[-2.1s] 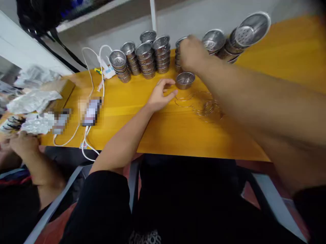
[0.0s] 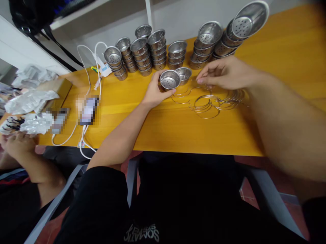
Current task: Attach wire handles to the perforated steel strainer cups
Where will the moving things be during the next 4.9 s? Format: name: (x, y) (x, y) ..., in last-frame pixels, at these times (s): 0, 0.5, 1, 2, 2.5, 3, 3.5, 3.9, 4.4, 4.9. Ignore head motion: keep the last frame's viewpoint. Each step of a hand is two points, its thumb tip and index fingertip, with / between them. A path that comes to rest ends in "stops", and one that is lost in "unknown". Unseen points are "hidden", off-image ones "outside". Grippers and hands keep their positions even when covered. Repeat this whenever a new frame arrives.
perforated steel strainer cup: (170, 81) (169, 82) (164, 78) (170, 81) (177, 84) (173, 83) (174, 84) (174, 83) stops
curved wire handle: (197, 85) (187, 77) (185, 72) (186, 76) (183, 80) (177, 82) stops
left hand: (176, 90)/(167, 72) (177, 92)/(169, 72) (176, 84)/(164, 65) (179, 90)/(170, 70) (187, 97)/(179, 74) (180, 93)/(179, 78) (181, 95)/(177, 74) (181, 95)/(178, 75) (178, 92)/(174, 70) (177, 92)/(173, 69)
right hand: (193, 83)/(196, 82) (188, 70)/(189, 72) (190, 71)/(192, 72) (186, 72)/(188, 75) (178, 75)/(181, 78) (180, 85)/(178, 84) (174, 91)/(181, 86) (174, 91)/(181, 87) (177, 85)/(177, 83) (175, 94)/(172, 88)

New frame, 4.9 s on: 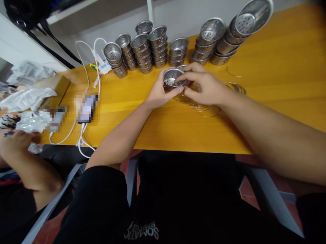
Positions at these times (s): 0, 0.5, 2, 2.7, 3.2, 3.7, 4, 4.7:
perforated steel strainer cup: (174, 79) (191, 58) (184, 69) stops
perforated steel strainer cup: (178, 45) (178, 45) (178, 45) (178, 45) (175, 48) (175, 47) (171, 47) (168, 68)
perforated steel strainer cup: (177, 55) (177, 55) (177, 55) (177, 55) (177, 55) (172, 58) (167, 59) (165, 77)
perforated steel strainer cup: (177, 62) (177, 62) (177, 62) (177, 62) (177, 62) (172, 65) (165, 68) (164, 82)
left hand: (177, 90)/(174, 67) (179, 86)/(170, 66) (179, 92)/(176, 75) (178, 89)/(173, 72) (176, 89)/(173, 75) (176, 85)/(169, 69) (170, 76)/(153, 57) (177, 82)/(168, 59)
right hand: (176, 91)/(173, 85) (193, 68)/(192, 64) (187, 77)/(187, 71) (181, 55)/(175, 51) (174, 61)/(177, 55) (173, 61)/(174, 54) (168, 65)/(170, 59) (163, 76)/(171, 76)

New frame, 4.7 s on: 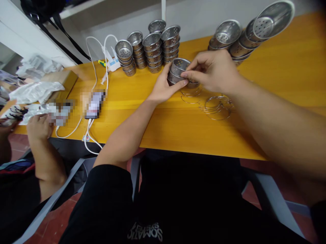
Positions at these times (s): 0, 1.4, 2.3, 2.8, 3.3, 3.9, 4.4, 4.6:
perforated steel strainer cup: (180, 68) (213, 57) (185, 73) (182, 75) (182, 74) (178, 74) (176, 77) (176, 76)
perforated steel strainer cup: (176, 77) (149, 70) (148, 73) stops
perforated steel strainer cup: (174, 82) (149, 76) (149, 83) stops
curved wire handle: hidden hidden hidden (211, 101) (211, 99) (210, 95) (200, 79) (197, 77)
left hand: (187, 82)/(179, 59) (154, 75)/(144, 67) (188, 85)/(184, 57) (187, 83)/(178, 61) (188, 83)/(178, 61) (186, 80)/(178, 60) (184, 86)/(176, 65) (184, 87)/(176, 62)
right hand: (175, 75)/(182, 76) (197, 69)/(209, 35) (192, 72)/(193, 54) (215, 98)/(214, 98) (213, 97)/(213, 96) (210, 91)/(211, 91) (197, 73)/(199, 74) (196, 73)/(197, 73)

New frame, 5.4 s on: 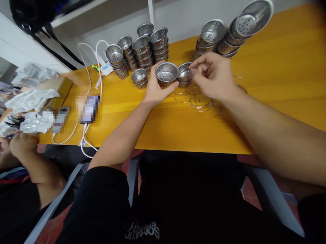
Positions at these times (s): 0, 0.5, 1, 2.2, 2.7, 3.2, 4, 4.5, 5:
perforated steel strainer cup: (167, 74) (175, 80) (178, 80) (177, 81) (174, 80) (174, 79) (188, 63) (185, 67) (187, 66)
curved wire handle: (184, 73) (184, 74) (185, 74) (180, 77) (177, 81) (178, 80) hidden hidden hidden
left hand: (174, 84)/(163, 60) (183, 90)/(174, 67) (187, 92)/(179, 67) (182, 92)/(178, 71) (180, 92)/(176, 69) (179, 90)/(174, 64) (177, 86)/(171, 67) (180, 91)/(175, 72) (182, 91)/(177, 72)
right hand: (184, 71)/(187, 71) (178, 75)/(183, 76) (177, 74)/(182, 73) (181, 76)/(183, 75) (177, 91)/(174, 87) (178, 90)/(172, 81) (189, 71)/(188, 65) (183, 81)/(191, 54) (186, 74)/(188, 58)

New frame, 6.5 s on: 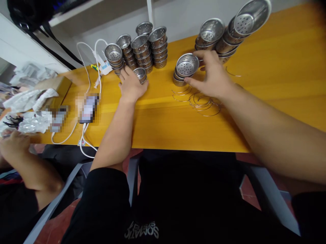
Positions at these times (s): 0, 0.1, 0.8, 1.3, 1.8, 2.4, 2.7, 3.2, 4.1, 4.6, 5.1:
perforated steel strainer cup: (140, 75) (140, 74) (142, 73) hidden hidden (168, 77) (170, 80) (170, 80) (174, 85) (183, 91) (177, 82)
curved wire handle: hidden hidden hidden hidden (201, 97) (191, 96) (189, 99) (192, 93) (192, 78) (186, 79) (199, 58)
right hand: (183, 80)/(188, 53) (183, 78)/(187, 54) (184, 77)/(190, 53) (218, 49)/(215, 52) (209, 96)/(207, 95) (202, 100)/(198, 94) (200, 97)/(198, 99) (203, 95)/(202, 95) (194, 72)/(192, 69) (186, 76)/(186, 71) (206, 45)/(199, 52)

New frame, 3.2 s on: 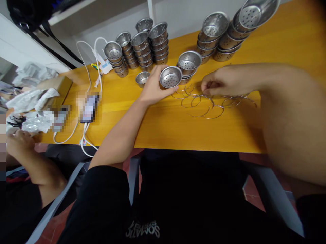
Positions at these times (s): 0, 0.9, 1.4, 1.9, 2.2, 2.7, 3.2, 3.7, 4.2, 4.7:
perforated steel strainer cup: (171, 78) (175, 83) (184, 90) (178, 80) (174, 79) (174, 74) (171, 76) (173, 76) (178, 78) (176, 79)
curved wire handle: (194, 91) (193, 76) (188, 77) (202, 55) (193, 62) (194, 67) (193, 72) (190, 71) (185, 73) (181, 75)
left hand: (177, 89)/(170, 69) (182, 99)/(179, 76) (189, 107)/(190, 81) (184, 94)/(178, 66) (183, 91)/(174, 68) (176, 83)/(170, 57) (181, 86)/(171, 59) (181, 85)/(173, 63) (186, 92)/(178, 63) (184, 92)/(182, 71)
right hand: (205, 93)/(204, 94) (196, 69)/(194, 66) (188, 74)/(187, 69) (209, 41)/(201, 48) (198, 51)/(194, 53) (197, 54)/(195, 54) (197, 56)/(195, 57) (185, 65)/(189, 65) (180, 70)/(185, 71) (180, 72)/(181, 75)

